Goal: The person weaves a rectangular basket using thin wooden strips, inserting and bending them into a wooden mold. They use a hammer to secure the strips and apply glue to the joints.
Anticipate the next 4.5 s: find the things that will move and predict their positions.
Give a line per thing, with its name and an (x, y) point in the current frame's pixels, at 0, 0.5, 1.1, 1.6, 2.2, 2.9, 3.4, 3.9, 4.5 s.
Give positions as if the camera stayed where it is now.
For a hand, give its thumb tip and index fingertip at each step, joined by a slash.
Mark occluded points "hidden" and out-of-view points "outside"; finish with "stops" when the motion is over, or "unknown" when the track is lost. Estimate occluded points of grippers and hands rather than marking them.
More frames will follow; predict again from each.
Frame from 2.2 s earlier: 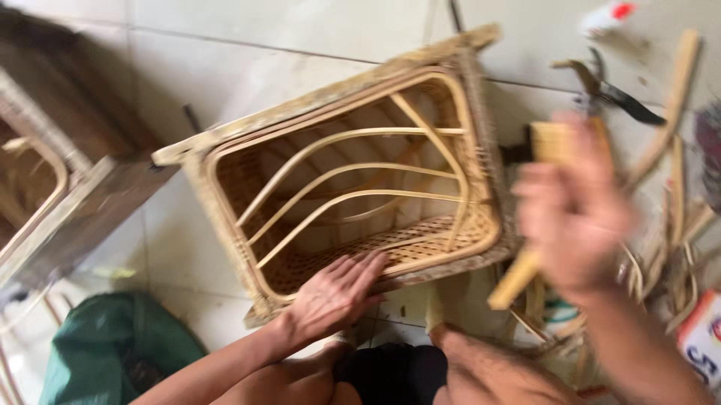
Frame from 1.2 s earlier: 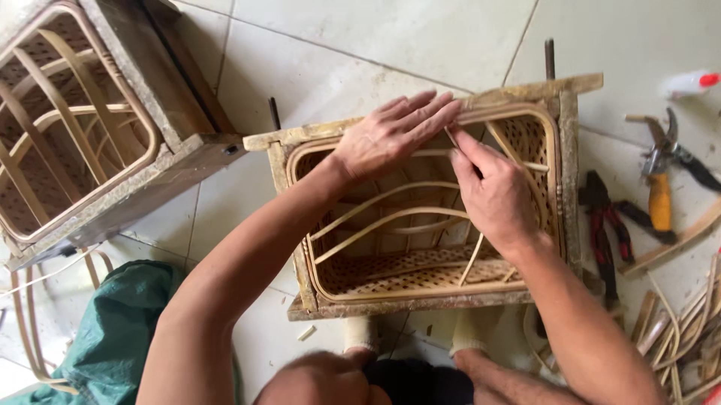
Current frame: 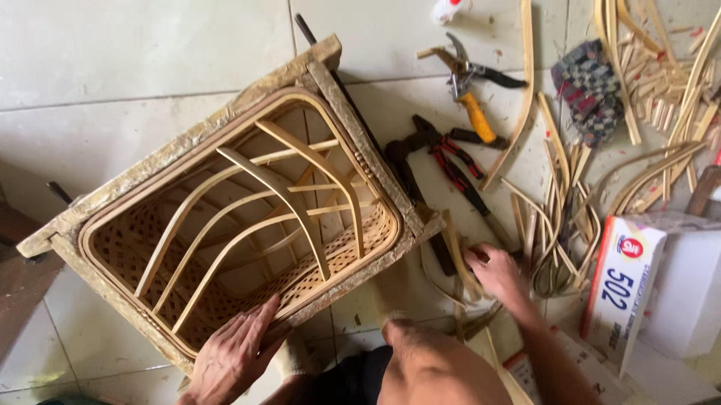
thin bamboo strip: (460, 259) (498, 225) (241, 218) (256, 216) (261, 236) (230, 225) stops
thin bamboo strip: hidden hidden hidden hidden hidden hidden (489, 246) (250, 232) (215, 229)
left hand: (273, 335)/(269, 290) (291, 333)/(281, 294) (284, 326)/(278, 294) (253, 290)/(251, 254) (190, 191)/(191, 158) (156, 250)/(134, 219) (242, 353)/(233, 321) (270, 340)/(250, 308) (267, 341)/(245, 312)
right hand: (471, 248)/(479, 247) (487, 213)/(486, 209) (234, 173)/(215, 141) (233, 181)/(219, 150) (217, 207)/(199, 180) (427, 182)/(427, 160) (495, 241)/(499, 230) (248, 207)/(241, 177) (194, 205)/(174, 171)

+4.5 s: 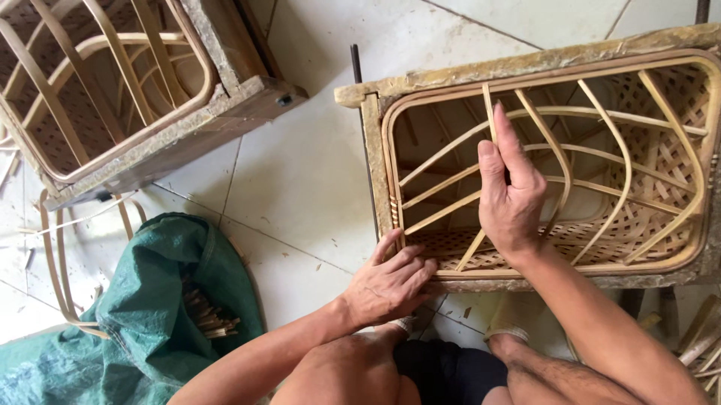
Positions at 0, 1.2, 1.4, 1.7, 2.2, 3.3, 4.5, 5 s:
thin bamboo strip: (496, 180) (448, 177) stops
hammer with dark handle: (707, 298) (707, 298) (707, 298) (699, 268) outside (705, 368) (409, 351) (251, 281)
left hand: (430, 295)/(434, 260) (357, 219)/(394, 200) (397, 295)/(427, 276) (405, 305)/(441, 273) (399, 289)/(442, 273) (401, 290)/(446, 268) (359, 233)/(355, 200) (316, 225)/(340, 206)
right hand: (484, 148)/(499, 109) outside (668, 289)/(685, 283) (635, 285)/(661, 275) outside (657, 351)/(667, 343) (470, 329)/(446, 279) (369, 247)/(354, 211)

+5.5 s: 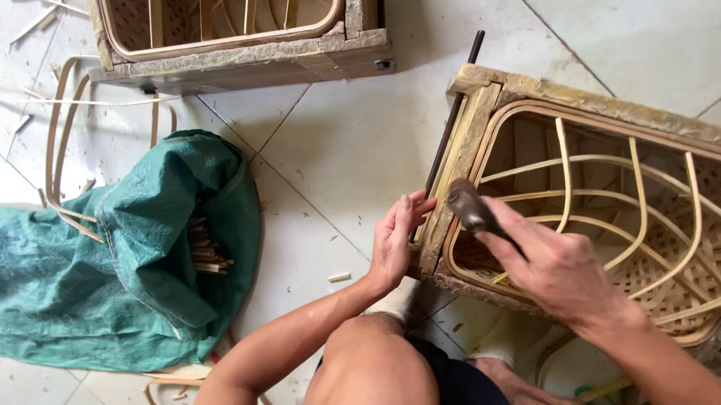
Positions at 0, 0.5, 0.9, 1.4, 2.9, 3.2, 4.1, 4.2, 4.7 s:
wooden mold with woven basket: (597, 219) (597, 219) (610, 218) (705, 174) (652, 210) stops
hammer with dark handle: (505, 233) (552, 142) outside outside outside outside (545, 283) (548, 259) (590, 187)
left hand: (404, 202)/(424, 194) (467, 255)/(433, 182) (464, 223)/(458, 149) (544, 116)/(533, 44) (508, 256)/(505, 203) (505, 257)/(500, 203) (458, 202)/(485, 204) (461, 206)/(486, 206) (496, 254)/(493, 203)
right hand: (485, 242)/(480, 199) (533, 146)/(533, 118) outside outside outside outside (521, 281)/(521, 247) (529, 264)/(529, 232) (570, 186)/(577, 157)

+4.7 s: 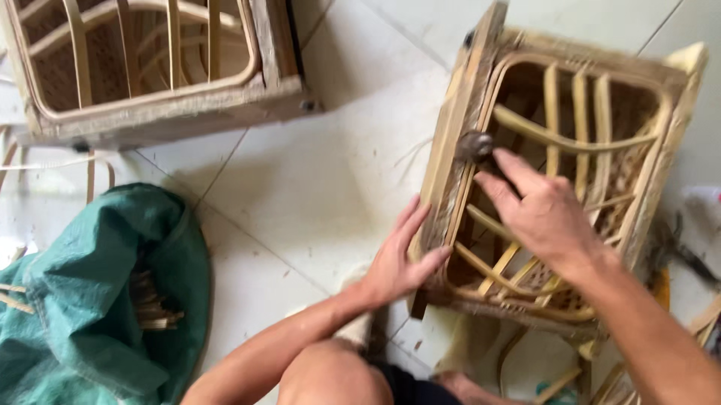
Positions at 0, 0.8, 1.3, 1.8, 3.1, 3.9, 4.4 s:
wooden mold with woven basket: (560, 186) (560, 186) (560, 186) (513, 187) (510, 203) (514, 204) (512, 187)
hammer with dark handle: (507, 180) (618, 380) (540, 371) (538, 391) hidden hidden hidden
red and black pliers: (626, 311) (626, 311) (626, 311) (626, 311) (632, 137) (634, 129) (712, 120)
left hand: (443, 253)/(433, 206) (447, 314)/(463, 286) (514, 93)/(500, 10) (448, 78)/(439, 5) (566, 94)/(576, 68) (569, 87)/(581, 64) (447, 49)/(437, 11)
right hand: (491, 182)/(493, 156) (606, 361)/(624, 359) (524, 342)/(534, 339) (545, 373)/(553, 370) (629, 163)/(593, 166) (636, 152)/(606, 168) (692, 176)/(651, 175)

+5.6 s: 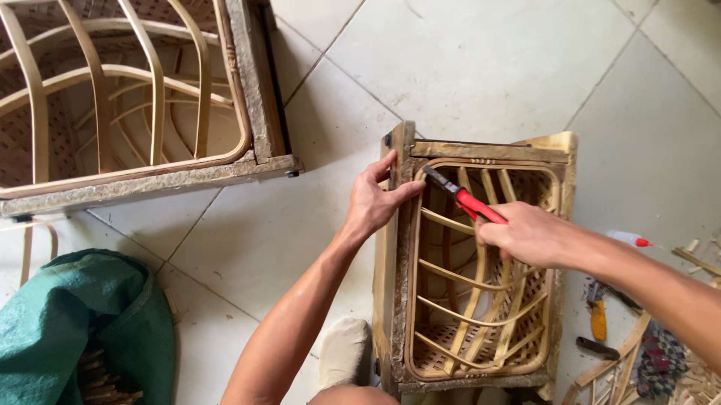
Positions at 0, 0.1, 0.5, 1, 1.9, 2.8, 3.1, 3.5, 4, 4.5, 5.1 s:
wooden mold with woven basket: (479, 268) (482, 267) (470, 277) (468, 268) (477, 265) (494, 265) stops
red and black pliers: (467, 202) (466, 203) (496, 246) (449, 202) outside (637, 382) (495, 390) (471, 381) (463, 366) (466, 369) (675, 302)
left hand: (421, 186)/(393, 149) (421, 187)/(395, 150) (410, 187)/(398, 134) (409, 177)/(401, 134) outside/(439, 390) (406, 344)/(391, 288) (418, 345)/(387, 276) (420, 356)/(389, 273) (424, 380)/(387, 287) (425, 378)/(390, 287) (391, 287)/(379, 252)
right hand: (484, 233)/(491, 240) (482, 236)/(480, 237) (510, 285)/(488, 267) (458, 221)/(447, 231) outside outside outside/(531, 379) (517, 401)/(496, 352) (500, 386)/(480, 336) (497, 375)/(510, 347) (629, 335)/(638, 336)

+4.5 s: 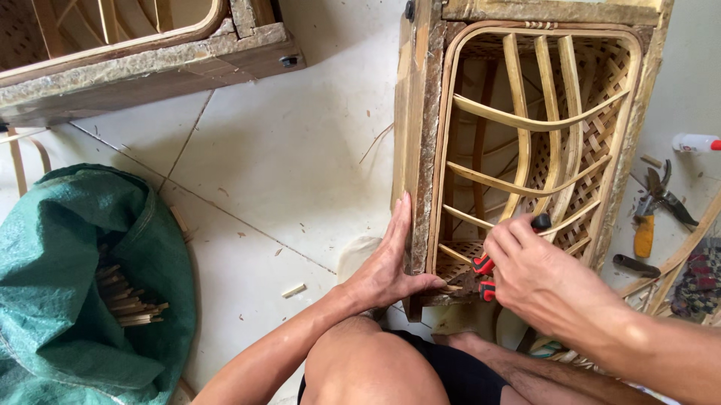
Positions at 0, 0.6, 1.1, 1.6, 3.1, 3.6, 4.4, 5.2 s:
wooden mold with woven basket: (530, 158) (530, 158) (527, 175) (536, 168) (519, 170) stops
red and black pliers: (484, 278) outside (631, 207) stops
white glue bottle with red cap: (696, 143) (696, 143) (696, 143) outside (554, 47) (596, 54) (639, 52) (690, 56)
left hand: (440, 287)/(405, 195) (406, 193)/(392, 156) (481, 32)/outside (450, 63)/outside (453, 62)/outside (454, 62)/outside (451, 60)/outside (449, 58)/outside
right hand: (521, 280)/(537, 253) (674, 241)/(684, 242) (607, 214)/(622, 215) (719, 120)/outside (550, 74)/(565, 34) (588, 80)/(610, 45) (631, 81)/(656, 40) (673, 77)/(704, 41)

